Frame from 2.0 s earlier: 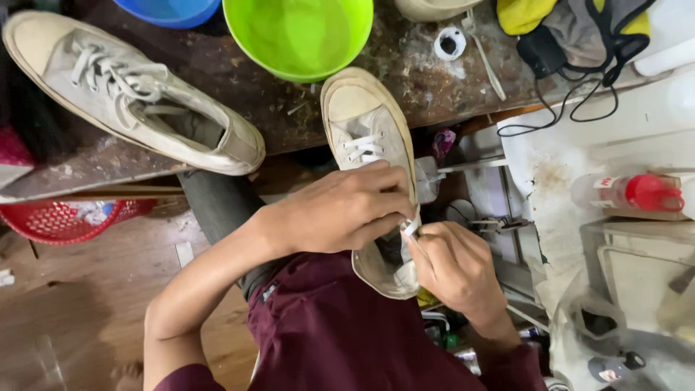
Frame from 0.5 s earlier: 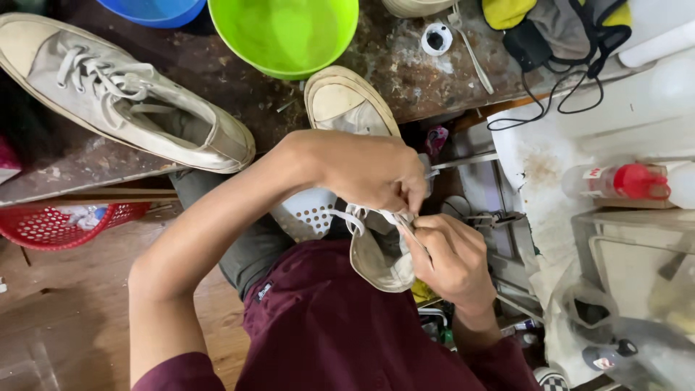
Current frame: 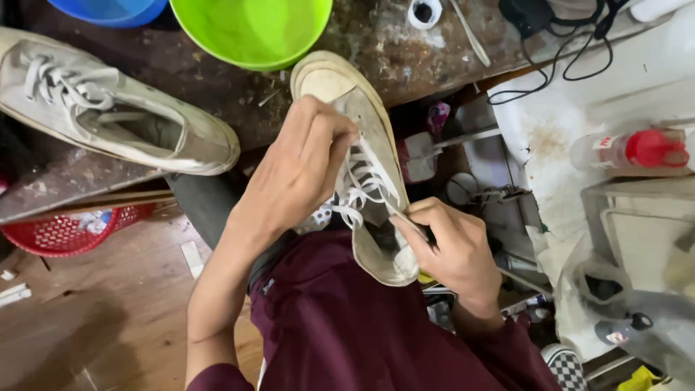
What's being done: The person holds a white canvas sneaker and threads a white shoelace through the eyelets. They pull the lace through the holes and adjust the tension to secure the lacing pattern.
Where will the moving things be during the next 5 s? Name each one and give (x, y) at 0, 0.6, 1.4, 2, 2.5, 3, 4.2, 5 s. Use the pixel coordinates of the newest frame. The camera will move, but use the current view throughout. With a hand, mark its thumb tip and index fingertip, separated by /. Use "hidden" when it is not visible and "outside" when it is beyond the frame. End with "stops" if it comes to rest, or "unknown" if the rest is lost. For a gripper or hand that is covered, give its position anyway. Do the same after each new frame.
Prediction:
white canvas sneaker: (364, 168) (348, 183) (282, 193) (277, 189) (280, 190) (285, 223) (323, 197) (333, 171)
white shoelace: (364, 179) (350, 183) (267, 174) (257, 176) (281, 173) (307, 214) (347, 188) (357, 175)
left hand: (349, 140)/(346, 140) (365, 276)/(329, 250) (263, 243)/(263, 226) (248, 226)/(245, 209) (226, 206)/(232, 189) (253, 211)/(271, 205) (289, 177)/(306, 173) (296, 170)/(311, 169)
right hand: (395, 227)/(416, 235) (378, 238)/(395, 247) (288, 208)/(295, 209) (266, 200)/(258, 194) (275, 196)/(226, 173) (395, 166)/(393, 141) (342, 183)/(341, 178) (344, 167)/(338, 167)

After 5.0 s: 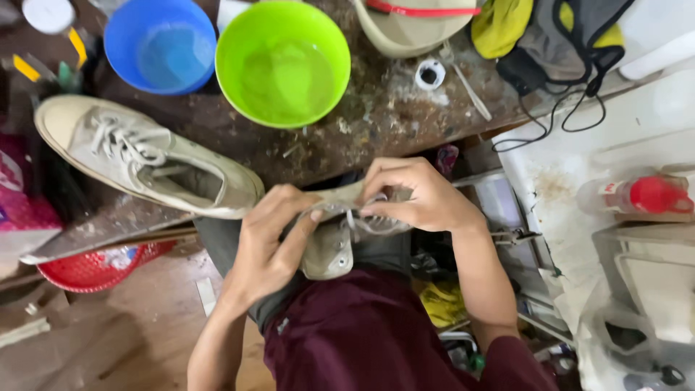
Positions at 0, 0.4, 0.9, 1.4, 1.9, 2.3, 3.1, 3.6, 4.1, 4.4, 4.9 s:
white canvas sneaker: (350, 215) (357, 210) (346, 215) (342, 219) (336, 218) (339, 219) (343, 195) (341, 200) (352, 192) (352, 191) (343, 195)
white shoelace: (371, 217) (367, 216) (374, 205) (366, 220) (381, 202) (382, 204) (380, 179) (371, 186) (374, 177) (377, 180) (357, 207)
left hand: (317, 215)/(330, 214) (326, 212)/(338, 209) (322, 214)/(332, 209) (314, 214)/(327, 210) (297, 211)/(310, 207) (301, 206)/(316, 205) (298, 182)/(310, 182) (298, 182)/(308, 177) (293, 174)/(305, 170) (295, 175)/(306, 171) (291, 178)/(304, 173)
right hand: (360, 210)/(354, 210) (373, 203)/(345, 179) (378, 176)/(376, 175) (357, 207)/(350, 212) (409, 146)/(416, 130) (362, 218)/(365, 220) (358, 210)/(355, 221) (357, 236)/(376, 252) (353, 233)/(385, 243) (367, 230)/(375, 231) (347, 359)/(376, 336)

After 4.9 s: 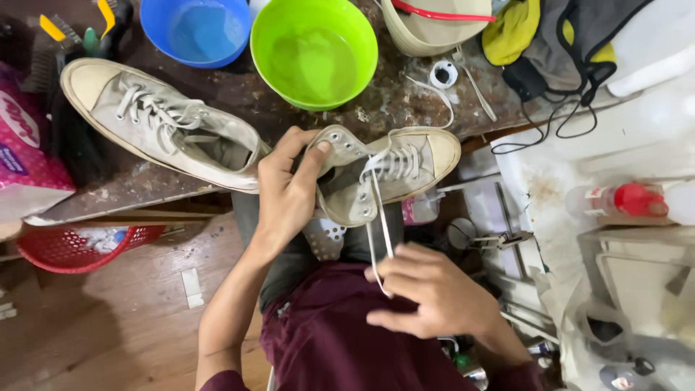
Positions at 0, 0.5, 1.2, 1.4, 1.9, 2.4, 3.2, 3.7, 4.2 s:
white canvas sneaker: (371, 171) (373, 169) (374, 163) (376, 161) (387, 159) (389, 156) (380, 140) (382, 136) (425, 208)
white shoelace: (380, 185) (393, 180) (394, 169) (392, 164) (410, 139) (406, 151) (407, 134) (386, 135) (436, 187)
left hand: (324, 150)/(335, 147) (323, 148)/(334, 145) (324, 146)/(334, 143) (325, 144)/(335, 143) (336, 172)/(346, 170) (323, 187)/(330, 184) (310, 166)/(310, 173) (320, 165)/(317, 178) (414, 265)/(407, 265)
right hand: (367, 326)/(394, 306) (425, 296)/(422, 293) (493, 218)/(497, 212) (439, 207)/(442, 209) (379, 174)/(388, 185) (418, 175)/(416, 177) (481, 193)/(495, 188) (563, 153)/(562, 156) (435, 202)/(447, 188)

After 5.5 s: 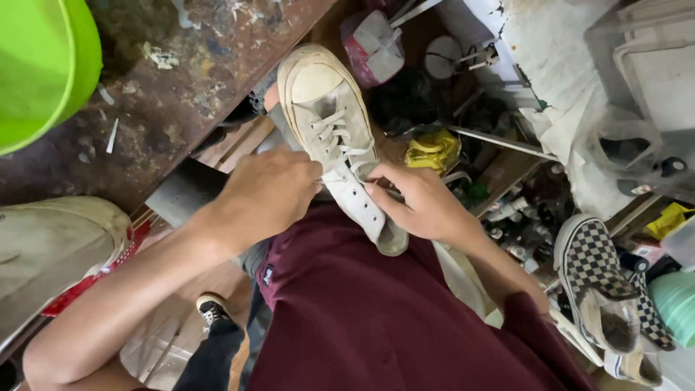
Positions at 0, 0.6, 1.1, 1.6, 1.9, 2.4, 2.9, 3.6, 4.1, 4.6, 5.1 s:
white canvas sneaker: (342, 152) (338, 150) (329, 159) (325, 158) (324, 160) (316, 163) (317, 171) stops
white shoelace: (335, 139) (327, 154) (322, 156) (298, 162) (313, 149) (314, 137) (314, 156) (316, 151) (315, 150) (320, 154) (316, 150)
left hand: (311, 191)/(306, 197) (290, 183)/(283, 177) (316, 208)/(308, 211) (239, 212)/(221, 197) (297, 225)/(272, 219) (326, 225)/(318, 211) (313, 228)/(309, 216) (312, 230)/(308, 213) (317, 208)/(304, 191) (309, 214)/(299, 189) (311, 211)/(300, 188)
right hand: (374, 192)/(368, 190) (361, 204)/(366, 195) (359, 196)/(366, 211) (350, 198)/(353, 187) (344, 195)/(344, 191) (333, 168)/(335, 164) (363, 172)/(375, 161) (402, 127)/(404, 123) (337, 176)/(338, 164) (363, 182)/(369, 177) (370, 133)/(372, 128)

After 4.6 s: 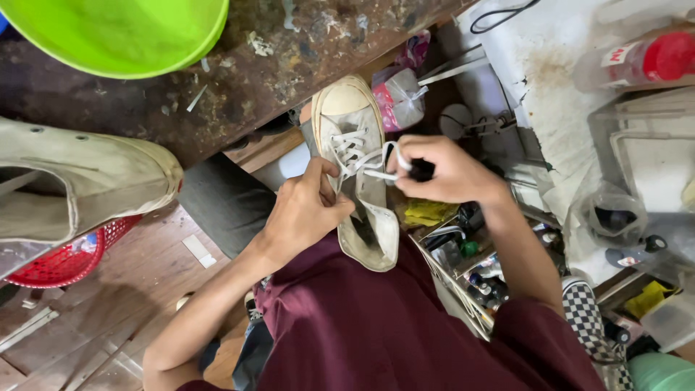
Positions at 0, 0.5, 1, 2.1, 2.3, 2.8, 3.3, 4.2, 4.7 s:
left hand: (342, 208)/(337, 185) (343, 206)/(338, 185) (345, 191)/(344, 180) (340, 184)/(333, 185) (336, 189)/(328, 188) (340, 181)/(338, 180) (353, 179)/(354, 178) (312, 218)/(317, 188) (287, 234)/(269, 244)
right hand: (396, 190)/(403, 185) (412, 148)/(414, 145) (369, 201)/(380, 185) (373, 207)/(384, 211) (377, 208)/(387, 211) (368, 202)/(381, 208) (404, 198)/(412, 215) (400, 192)/(415, 215) (394, 190)/(413, 214)

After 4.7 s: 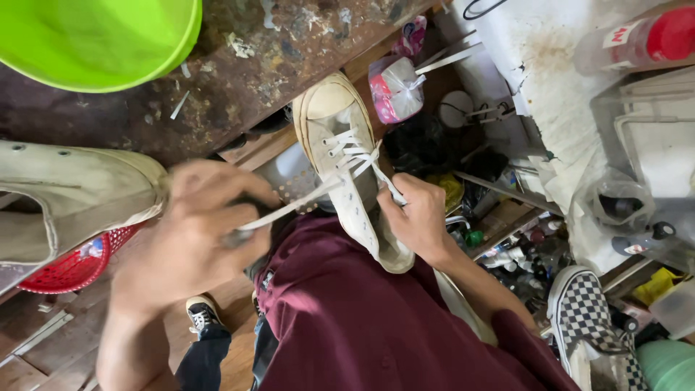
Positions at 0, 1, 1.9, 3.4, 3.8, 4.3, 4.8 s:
white canvas sneaker: (352, 172) (356, 179) (344, 186) (335, 186) stops
white shoelace: (341, 168) (354, 158) (351, 180) (325, 176) (326, 181) (328, 183) (339, 174)
left hand: (274, 241)/(258, 251) (358, 193)/(353, 182) (338, 188)/(329, 192) (340, 243)/(326, 241) (333, 246)/(322, 245) stops
right hand: (387, 189)/(407, 213) (387, 208)/(394, 226) (381, 210)/(390, 236) (348, 185)/(347, 168) (350, 172)/(350, 172) (374, 184)/(395, 186) (376, 192)/(400, 188)

